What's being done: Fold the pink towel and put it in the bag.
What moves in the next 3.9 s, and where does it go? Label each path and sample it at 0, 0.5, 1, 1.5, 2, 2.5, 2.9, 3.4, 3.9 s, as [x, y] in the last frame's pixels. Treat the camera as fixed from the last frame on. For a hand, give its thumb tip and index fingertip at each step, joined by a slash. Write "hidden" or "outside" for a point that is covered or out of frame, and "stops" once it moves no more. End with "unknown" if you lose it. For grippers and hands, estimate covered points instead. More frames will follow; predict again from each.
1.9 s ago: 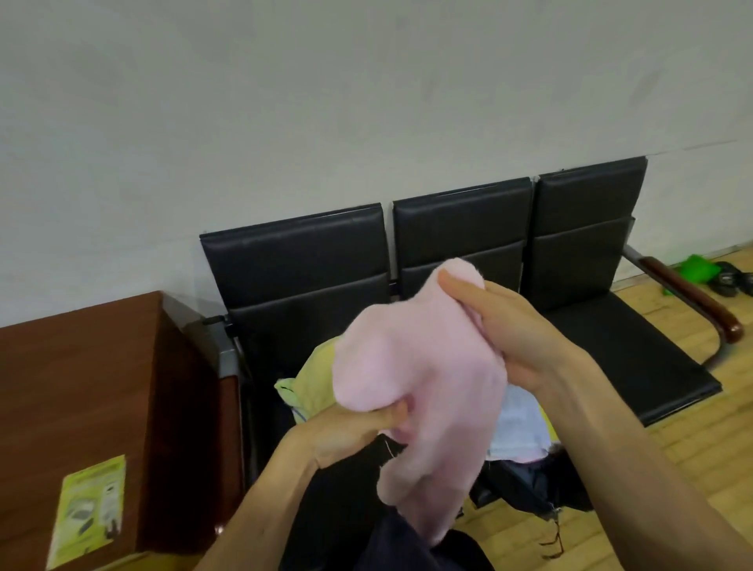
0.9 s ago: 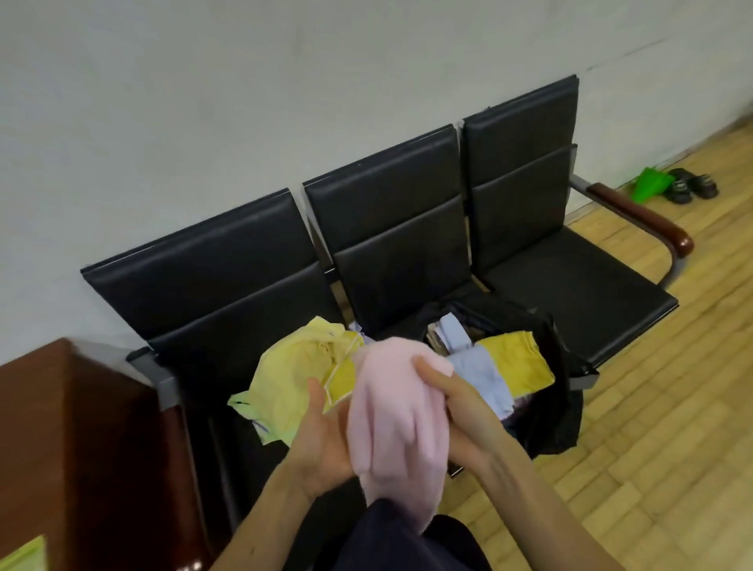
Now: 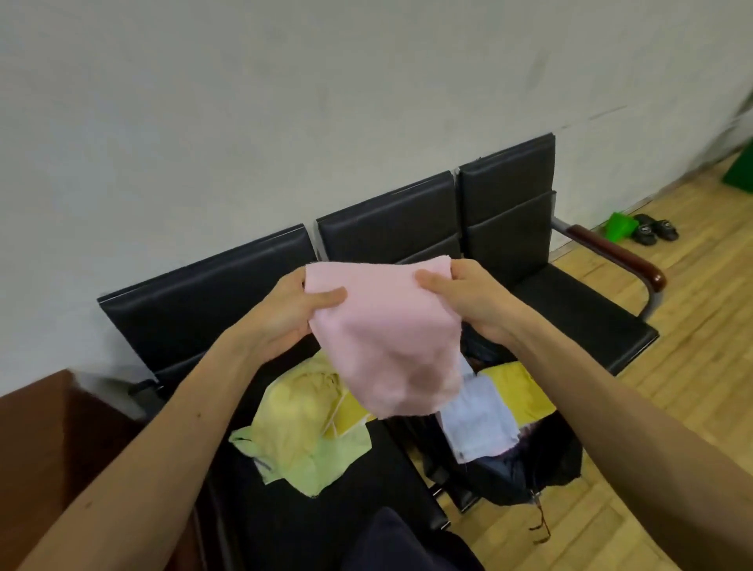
light pink towel: [388, 333] [358, 330] [360, 352] [374, 357] [384, 382] [381, 437] [385, 458] [385, 465] [369, 410]
left hand: [348, 295]/[344, 271] [302, 270]/[297, 244] [298, 301]/[295, 270] [323, 311]/[325, 303] [364, 296]/[367, 304] [307, 334]/[332, 345] [278, 388]/[360, 387] [354, 447]/[365, 421] [324, 401]/[329, 392]
right hand: [418, 274]/[413, 280] [397, 246]/[387, 246] [385, 291]/[391, 262] [420, 307]/[425, 302] [450, 346]/[432, 337] [399, 439]/[371, 425] [397, 458]/[368, 404] [379, 478]/[363, 421] [391, 410]/[404, 368]

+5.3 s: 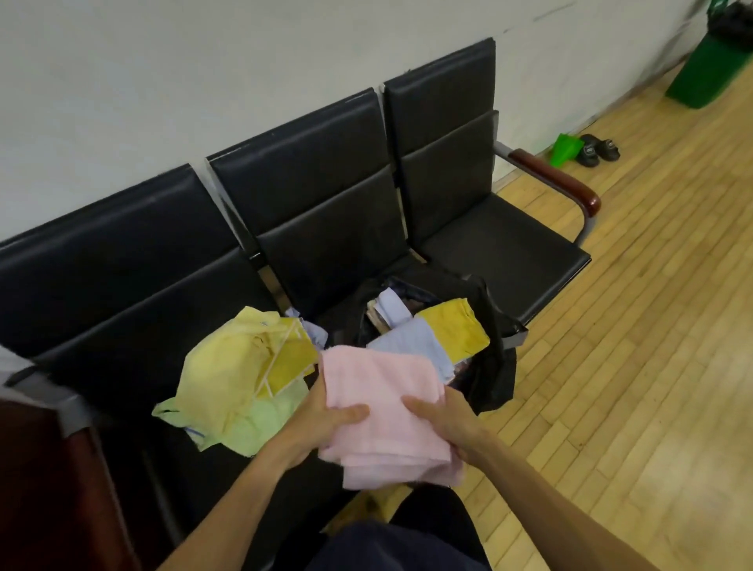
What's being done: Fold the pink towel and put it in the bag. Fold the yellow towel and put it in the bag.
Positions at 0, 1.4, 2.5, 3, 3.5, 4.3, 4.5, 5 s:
light pink towel: [386, 414] [459, 319] stops
pale yellow towel: [224, 371] [224, 371] [224, 369] [212, 363] [225, 351] [282, 363] [276, 363] [266, 394]
left hand: [373, 407]/[345, 361] [402, 325]/[400, 325] [237, 374]/[241, 374] [114, 299]/[123, 302] [170, 297]/[141, 259] [114, 268]/[164, 269] [95, 334]/[133, 321] [123, 412]/[140, 402]
right hand: [401, 398]/[409, 392] [425, 313]/[426, 301] [246, 378]/[245, 372] [194, 307]/[187, 313] [113, 265]/[123, 269] [310, 307]/[308, 315] [306, 240]/[305, 248] [298, 296]/[298, 303]

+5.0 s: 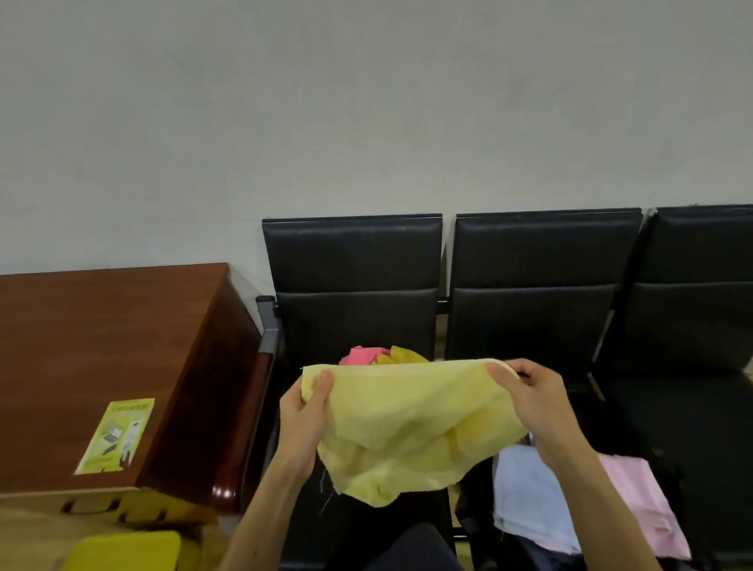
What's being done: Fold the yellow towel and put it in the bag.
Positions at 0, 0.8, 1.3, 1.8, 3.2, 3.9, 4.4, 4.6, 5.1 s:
pale yellow towel: [406, 424] [378, 414] [376, 414] [354, 375] [398, 384] [421, 378] [388, 418] [383, 413] [406, 390]
left hand: [330, 370]/[340, 370] [403, 363]/[422, 365] [403, 357]/[415, 346] [380, 278]/[396, 290] [389, 283]/[403, 289] [366, 339]/[419, 373] [395, 343]/[410, 347] [386, 337]/[402, 342] [386, 362]/[398, 358]
right hand: [490, 367]/[487, 372] [426, 351]/[417, 359] [431, 348]/[417, 349] [412, 325]/[418, 320] [418, 403]/[410, 398] [499, 289]/[464, 281] [457, 352]/[414, 354] [463, 355]/[410, 362] [446, 342]/[431, 345]

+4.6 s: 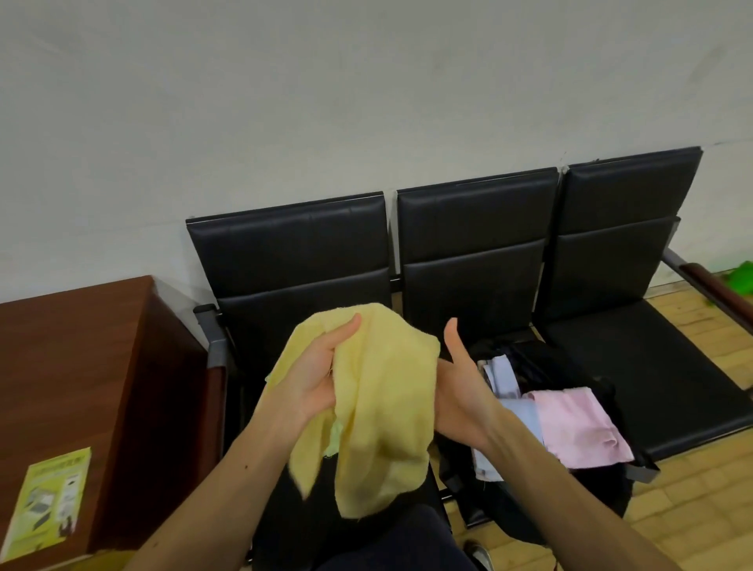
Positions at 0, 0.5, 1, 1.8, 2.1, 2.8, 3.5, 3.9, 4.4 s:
pale yellow towel: [376, 400] [396, 372] [386, 366] [387, 370] [383, 372] [395, 359] [400, 383] [392, 388] [384, 410]
left hand: [363, 322]/[377, 324] [369, 348]/[375, 342] [351, 309]/[349, 280] [353, 323]/[358, 311] [353, 327]/[355, 321] [362, 272]/[367, 278] [332, 300]/[340, 303] [321, 335]/[365, 355] [376, 362]/[347, 318]
right hand: [443, 325]/[390, 343] [427, 316]/[410, 321] [424, 299]/[436, 312] [432, 317]/[447, 299] [438, 319]/[437, 316] [438, 327]/[419, 321] [405, 362]/[391, 344] [415, 321]/[406, 315] [416, 383]/[422, 371]

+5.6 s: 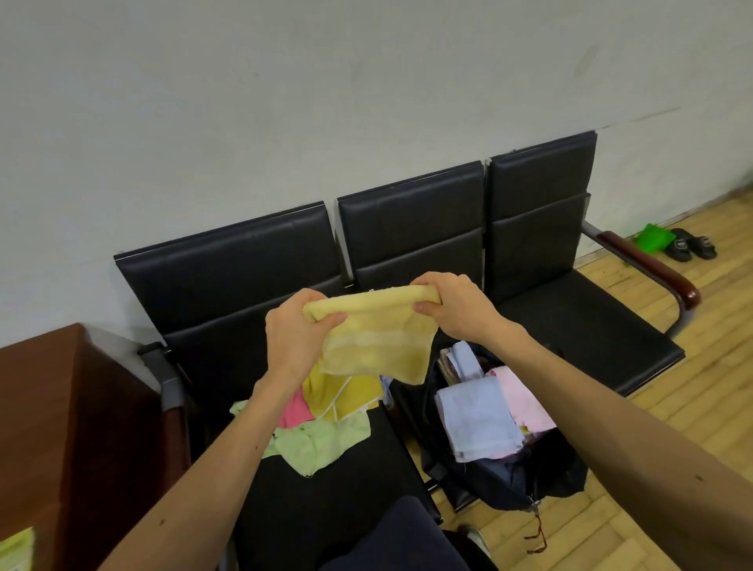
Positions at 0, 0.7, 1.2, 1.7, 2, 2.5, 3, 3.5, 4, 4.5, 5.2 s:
pale yellow towel: [376, 334] [486, 354] [501, 422] [477, 408] stops
bright yellow towel with white trim: [344, 393] [344, 393] [344, 393] [344, 393] [344, 393] [344, 393] [339, 373] [333, 365] [346, 314] [357, 317] [365, 345]
left hand: [343, 312]/[332, 303] [452, 351]/[437, 342] [478, 417]/[472, 417] [454, 393]/[439, 394] [421, 380]/[413, 382] [332, 422]/[325, 404] [322, 401]/[322, 405] [310, 318]/[319, 321] [263, 253]/[281, 259] [298, 267]/[287, 272] [285, 281]/[287, 266]
right hand: [415, 301]/[412, 283] [513, 339]/[517, 348] [515, 398]/[532, 410] [486, 377]/[495, 379] [456, 371]/[452, 354] [339, 402]/[333, 388] [340, 398]/[336, 393] [333, 327]/[335, 324] [384, 283]/[373, 281] [358, 216]/[358, 238] [343, 222]/[348, 229]

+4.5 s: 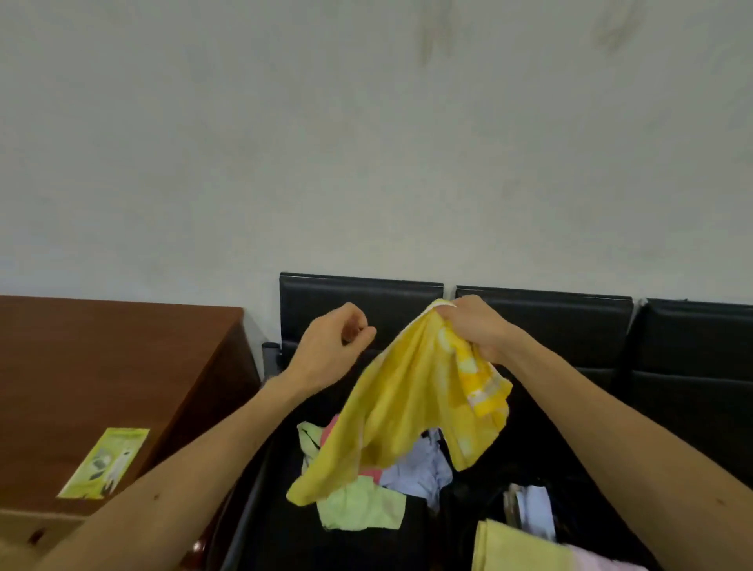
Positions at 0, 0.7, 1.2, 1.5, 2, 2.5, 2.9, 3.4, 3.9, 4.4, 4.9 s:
bright yellow towel with white trim: [412, 394] [401, 422] [345, 482] [362, 500] [373, 472] [389, 471] [386, 466] [379, 465] [371, 497] [369, 509] [357, 482]
left hand: [372, 330]/[362, 330] [354, 337]/[358, 326] [379, 400]/[382, 399] [340, 426]/[351, 422] [310, 419]/[313, 416] [323, 445]/[321, 442] [314, 404]/[315, 413] [312, 384]/[319, 394] [388, 410]/[391, 429] [392, 420]/[402, 423] [370, 404]/[380, 412]
right hand: [442, 309]/[435, 327] [417, 310]/[422, 316] [414, 426]/[412, 448] [417, 433]/[412, 456] [456, 410]/[454, 424] [466, 406]/[478, 434] [478, 408]/[482, 431] [462, 415]/[459, 442] [400, 405]/[399, 424] [379, 427]/[384, 423] [415, 422]/[416, 412]

